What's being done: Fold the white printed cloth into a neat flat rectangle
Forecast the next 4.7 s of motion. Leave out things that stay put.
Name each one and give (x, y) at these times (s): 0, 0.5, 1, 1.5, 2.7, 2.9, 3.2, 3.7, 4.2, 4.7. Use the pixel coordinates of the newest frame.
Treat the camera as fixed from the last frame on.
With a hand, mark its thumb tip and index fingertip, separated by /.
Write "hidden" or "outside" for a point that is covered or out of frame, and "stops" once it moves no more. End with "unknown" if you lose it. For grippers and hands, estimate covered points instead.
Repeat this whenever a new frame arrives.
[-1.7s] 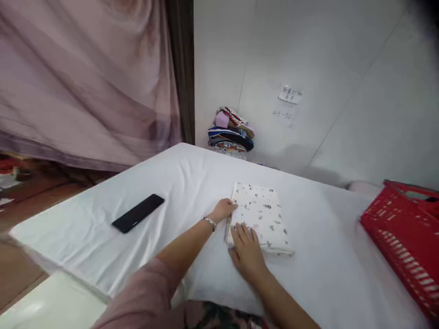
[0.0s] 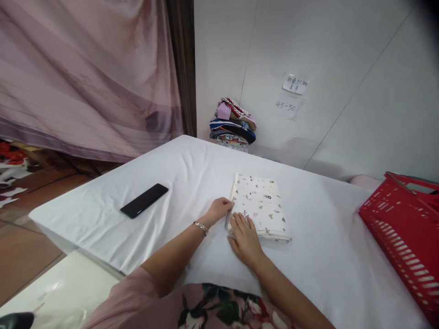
white printed cloth: (259, 206) (259, 206) (259, 206) (259, 207) (254, 206) (255, 206) (255, 207) (257, 211) (260, 226) (253, 222)
left hand: (234, 203)/(231, 207) (235, 207)/(231, 211) (236, 214)/(230, 217) (231, 216)/(229, 219) (243, 202)/(241, 192) (243, 202)/(240, 192) (242, 202)/(240, 192) (244, 202)/(243, 192) (241, 202)/(236, 198) (240, 196)/(236, 196)
right hand: (231, 237)/(230, 219) (236, 235)/(231, 220) (235, 239)/(232, 221) (234, 240)/(230, 222) (267, 219)/(268, 209) (268, 219)/(268, 209) (271, 198)/(275, 190) (274, 197)/(285, 191) (287, 208)/(292, 201) (281, 206)/(283, 206)

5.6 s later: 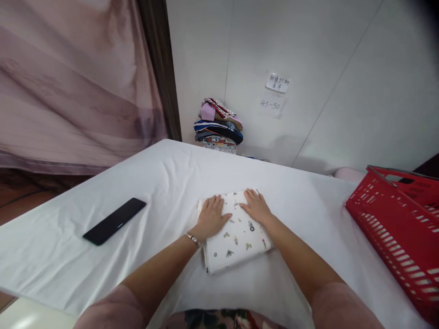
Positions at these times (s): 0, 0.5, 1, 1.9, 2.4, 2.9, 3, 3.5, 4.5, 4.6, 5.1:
white printed cloth: (235, 229) (237, 228) (240, 225) (237, 220) stops
left hand: (230, 214)/(225, 200) (218, 211)/(213, 199) (211, 210)/(201, 200) (207, 205)/(201, 207) (208, 199)/(202, 201) (207, 196)/(204, 200) (209, 194)/(205, 198) (209, 193)/(206, 199) (203, 199)/(199, 212) (203, 205)/(200, 214) (203, 216)/(198, 221)
right hand: (241, 204)/(244, 192) (249, 204)/(251, 194) (263, 210)/(271, 203) (262, 218)/(271, 210) stops

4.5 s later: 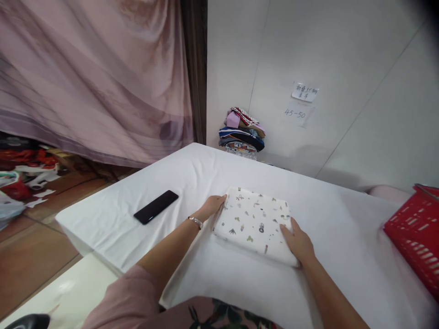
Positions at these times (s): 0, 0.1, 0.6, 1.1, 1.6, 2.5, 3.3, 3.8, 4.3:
left hand: (227, 198)/(223, 209) (227, 203)/(223, 211) (226, 213)/(221, 217) (223, 212)/(221, 218) (224, 205)/(222, 212) (228, 202)/(223, 206) (231, 194)/(229, 199) (232, 189)/(231, 195) (232, 187)/(228, 191)
right hand: (283, 225)/(291, 219) (283, 225)/(291, 219) (283, 225)/(292, 219) (283, 225)/(292, 220) (283, 224)/(291, 219) (260, 228)/(262, 216) stops

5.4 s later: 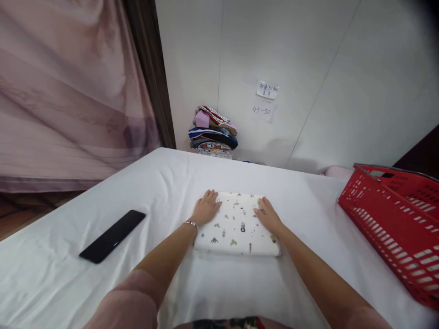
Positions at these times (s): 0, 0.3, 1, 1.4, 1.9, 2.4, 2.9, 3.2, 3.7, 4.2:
left hand: (220, 202)/(218, 194) (219, 201)/(216, 193) (214, 208)/(207, 201) (217, 201)/(211, 193) (208, 214)/(204, 210) (205, 214)/(202, 209) (224, 220)/(220, 206) (226, 222)/(221, 210) (228, 215)/(222, 204) (227, 205)/(223, 196)
right hand: (256, 209)/(259, 200) (266, 219)/(270, 208) (264, 205)/(270, 199) (268, 204)/(277, 201) (270, 229)/(277, 219) (267, 236)/(275, 222) (253, 224)/(254, 208) (231, 207)/(232, 194) unknown

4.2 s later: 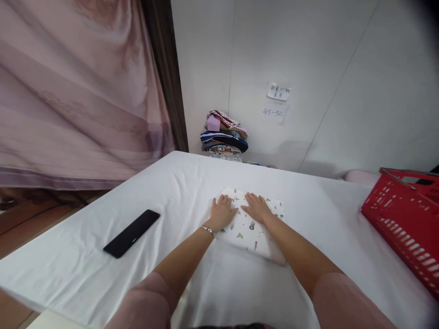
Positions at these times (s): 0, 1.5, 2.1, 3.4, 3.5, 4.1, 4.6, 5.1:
white printed cloth: (248, 223) (246, 222) (267, 234) (265, 239) (265, 238) (267, 235) (268, 232) (271, 236)
left hand: (237, 208)/(233, 199) (225, 202)/(221, 196) (239, 242)/(237, 236) (246, 221)/(245, 210) (246, 221)/(244, 210) (246, 214)/(244, 207) (238, 226)/(237, 226) (245, 222)/(243, 221)
right hand: (243, 206)/(245, 195) (275, 227)/(282, 215) (299, 221)/(296, 210) (261, 202)/(265, 194) (261, 202)/(265, 193) (294, 225)/(299, 213) (294, 215)/(296, 201) (272, 215)/(269, 208)

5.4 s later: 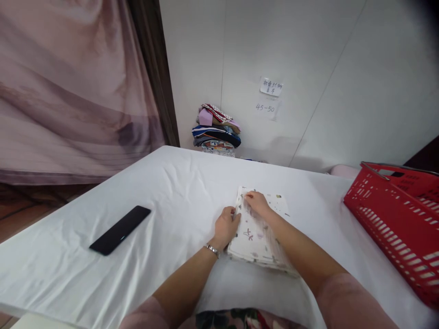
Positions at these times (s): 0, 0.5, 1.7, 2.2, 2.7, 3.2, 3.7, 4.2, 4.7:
left hand: (238, 214)/(236, 212) (238, 215)/(236, 216) (238, 215)/(236, 215) (238, 215)/(236, 221) (238, 215)/(237, 223) (238, 215)/(236, 222) (236, 216)/(235, 220) (235, 217)/(234, 218) (238, 223)/(232, 217)
right hand: (246, 197)/(245, 200) (241, 197)/(243, 203) (240, 194)/(239, 198) (237, 197)/(236, 191) (239, 197)/(239, 190) (238, 202)/(238, 194) (239, 219)/(235, 212) (248, 280)/(240, 252) (295, 251)/(299, 236)

